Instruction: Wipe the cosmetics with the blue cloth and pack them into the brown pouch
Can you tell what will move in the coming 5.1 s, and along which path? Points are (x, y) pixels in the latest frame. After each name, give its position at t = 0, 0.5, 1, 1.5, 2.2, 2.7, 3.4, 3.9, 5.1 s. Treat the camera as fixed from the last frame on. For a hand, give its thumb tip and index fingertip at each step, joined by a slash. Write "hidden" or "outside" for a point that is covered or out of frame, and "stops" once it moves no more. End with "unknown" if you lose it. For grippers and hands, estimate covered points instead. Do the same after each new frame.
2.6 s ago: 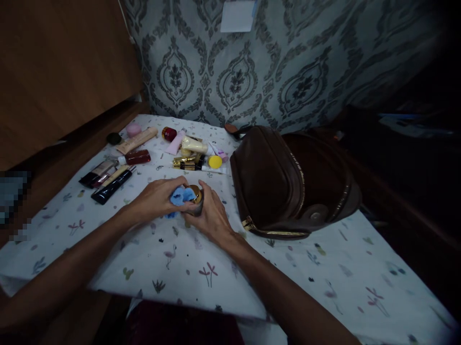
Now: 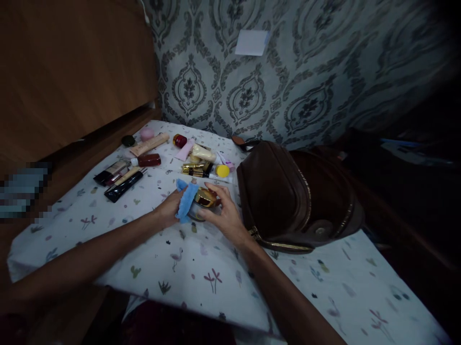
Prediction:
blue cloth: (187, 201) (184, 198) (184, 197) (184, 198) (186, 200) (187, 197) (184, 195) (198, 191) (194, 191)
frosted jar with gold lid: (203, 202) (196, 211) (199, 206) (197, 207) (205, 197) (202, 198) (203, 194) (215, 191) (213, 191)
left hand: (199, 183)/(207, 190) (198, 188)/(193, 195) (195, 187)/(193, 194) unknown
right hand: (198, 209)/(202, 184) (198, 221)/(195, 197) (205, 212)/(200, 192) (205, 209)/(200, 193) (203, 204)/(209, 184) (207, 198)/(206, 190) (201, 205)/(209, 187) (209, 200)/(219, 184) (220, 189)/(219, 189)

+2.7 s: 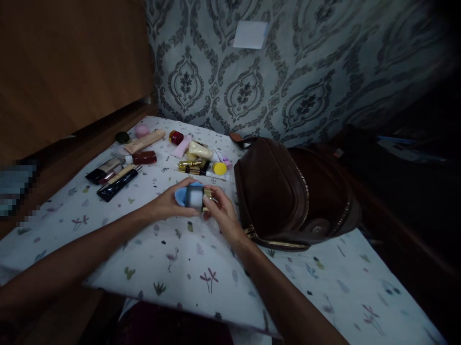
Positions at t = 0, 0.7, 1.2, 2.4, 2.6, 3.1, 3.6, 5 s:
blue cloth: (182, 196) (180, 194) (194, 190) (190, 189) (202, 199) (197, 200) (193, 207) hidden
frosted jar with gold lid: (198, 197) (199, 192) (212, 189) (209, 190) (209, 184) (208, 187) (202, 193) (281, 190)
left hand: (199, 213)/(202, 188) (199, 210)/(199, 204) (196, 200)/(198, 191) (195, 193)/(190, 186) (200, 202)/(193, 182) (198, 195)/(198, 184) (196, 185)/(201, 183) unknown
right hand: (203, 197)/(203, 188) (197, 204)/(206, 186) (205, 198)/(216, 182) (217, 188)/(216, 187) (216, 187)/(213, 189) (203, 201)/(211, 185) (201, 211)/(196, 189) (274, 208)/(296, 173)

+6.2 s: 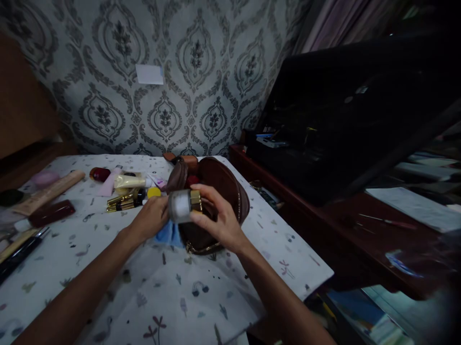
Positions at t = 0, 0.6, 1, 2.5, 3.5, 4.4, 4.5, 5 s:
blue cloth: (169, 235) (167, 232) (166, 233) (169, 234) (170, 231) (155, 217) (147, 211) (117, 201)
frosted jar with gold lid: (184, 205) (205, 201) (203, 202) (203, 202) hidden hidden hidden hidden
left hand: (173, 209)/(176, 213) (167, 207)/(178, 210) (166, 208)/(179, 210) (169, 206)/(184, 203) (169, 207)/(186, 203) (157, 192)/(162, 178) (147, 185)/(151, 179) (104, 183)/(108, 180)
right hand: (191, 213)/(190, 188) (204, 208)/(205, 201) (203, 209)/(206, 203) (208, 204)/(207, 189) (192, 198)/(201, 180) (196, 185)/(192, 179) (196, 184)/(191, 180) (174, 199)/(165, 192)

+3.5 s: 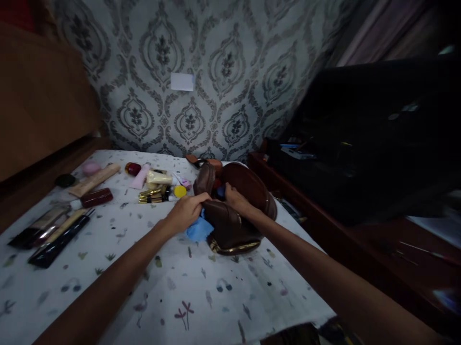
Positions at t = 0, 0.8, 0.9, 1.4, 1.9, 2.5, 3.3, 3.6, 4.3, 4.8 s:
blue cloth: (199, 228) (187, 213) (179, 206) (150, 194) (104, 181) (102, 184) (52, 205) (91, 190) (101, 198) (102, 212)
round pink jar: (91, 169) (91, 169) (91, 169) (91, 169) (91, 169) (91, 169) (91, 169) (101, 170) (121, 186) (123, 204)
beige cosmetic tube: (95, 180) (95, 180) (95, 180) (95, 180) (95, 180) (112, 171) (65, 210) (60, 208) stops
left hand: (199, 205)/(214, 204) (190, 190)/(195, 178) (181, 183)/(183, 177) (141, 177)/(143, 174) (104, 165)/(104, 157) (113, 174)/(109, 173) (74, 193)/(83, 196) (104, 169)/(93, 162) (129, 181)/(120, 182) (129, 194)/(126, 195)
right hand: (217, 200)/(226, 184) (222, 188)/(217, 182) (223, 187)/(217, 183) (215, 198)/(207, 191) (147, 263)/(138, 269) (148, 259)/(140, 268) stops

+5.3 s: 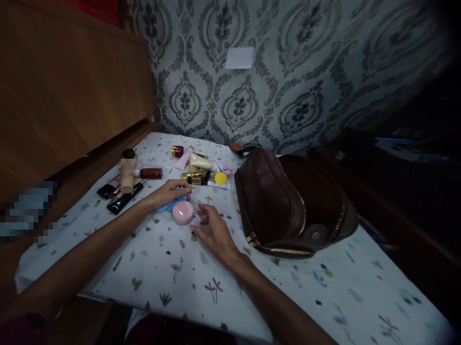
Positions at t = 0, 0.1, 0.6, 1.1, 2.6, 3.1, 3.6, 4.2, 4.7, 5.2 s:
blue cloth: (171, 203) (172, 204) (185, 208) (184, 206) (193, 207) (183, 209) (196, 219) (191, 214) (193, 214) (202, 215)
round pink jar: (183, 212) (184, 211) (199, 221) (199, 221) (200, 224) (200, 224) (201, 226) (200, 223) (216, 211) (212, 220)
left hand: (193, 188)/(189, 193) (193, 187)/(190, 193) (184, 221)/(198, 202) (189, 197)/(174, 202) (192, 205)/(202, 203) (193, 206)/(192, 205) (204, 223)/(207, 220) (201, 214)/(202, 212) (203, 211)/(201, 209) (208, 222)/(211, 211)
right hand: (194, 227)/(195, 206) (191, 230)/(196, 205) (190, 235)/(199, 201) (189, 237)/(199, 201) (200, 210)/(200, 211) (202, 211)/(201, 209) (191, 234)/(197, 217) (193, 232)/(199, 219) (204, 214)/(210, 206) (201, 226)/(203, 205)

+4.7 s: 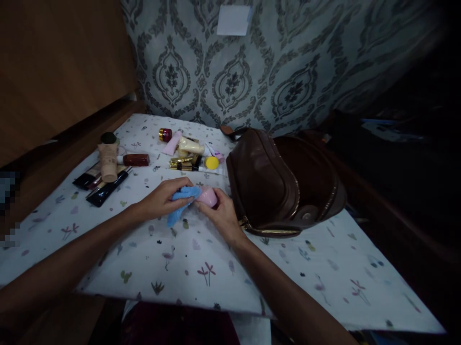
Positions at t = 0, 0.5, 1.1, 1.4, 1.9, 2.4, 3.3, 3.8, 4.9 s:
blue cloth: (183, 201) (193, 203) (186, 203) (181, 201) (186, 198) (185, 196) (185, 195) (192, 197) (186, 199)
round pink jar: (207, 197) (203, 206) (202, 201) (195, 204) (199, 204) (199, 203) (200, 195) (203, 195) hidden
left hand: (193, 198)/(192, 196) (199, 209)/(202, 198) (194, 203)/(194, 191) (194, 191)/(190, 190) (197, 200)/(195, 200) (198, 194)/(191, 201) (204, 214)/(196, 187) (199, 209)/(203, 187) (195, 190)/(194, 196)
right hand: (195, 201)/(201, 192) (192, 213)/(194, 192) (188, 212)/(194, 193) (188, 215)/(193, 191) (189, 214)/(197, 192) (188, 213)/(197, 193) (198, 200)/(197, 191) (199, 199)/(199, 193) unknown

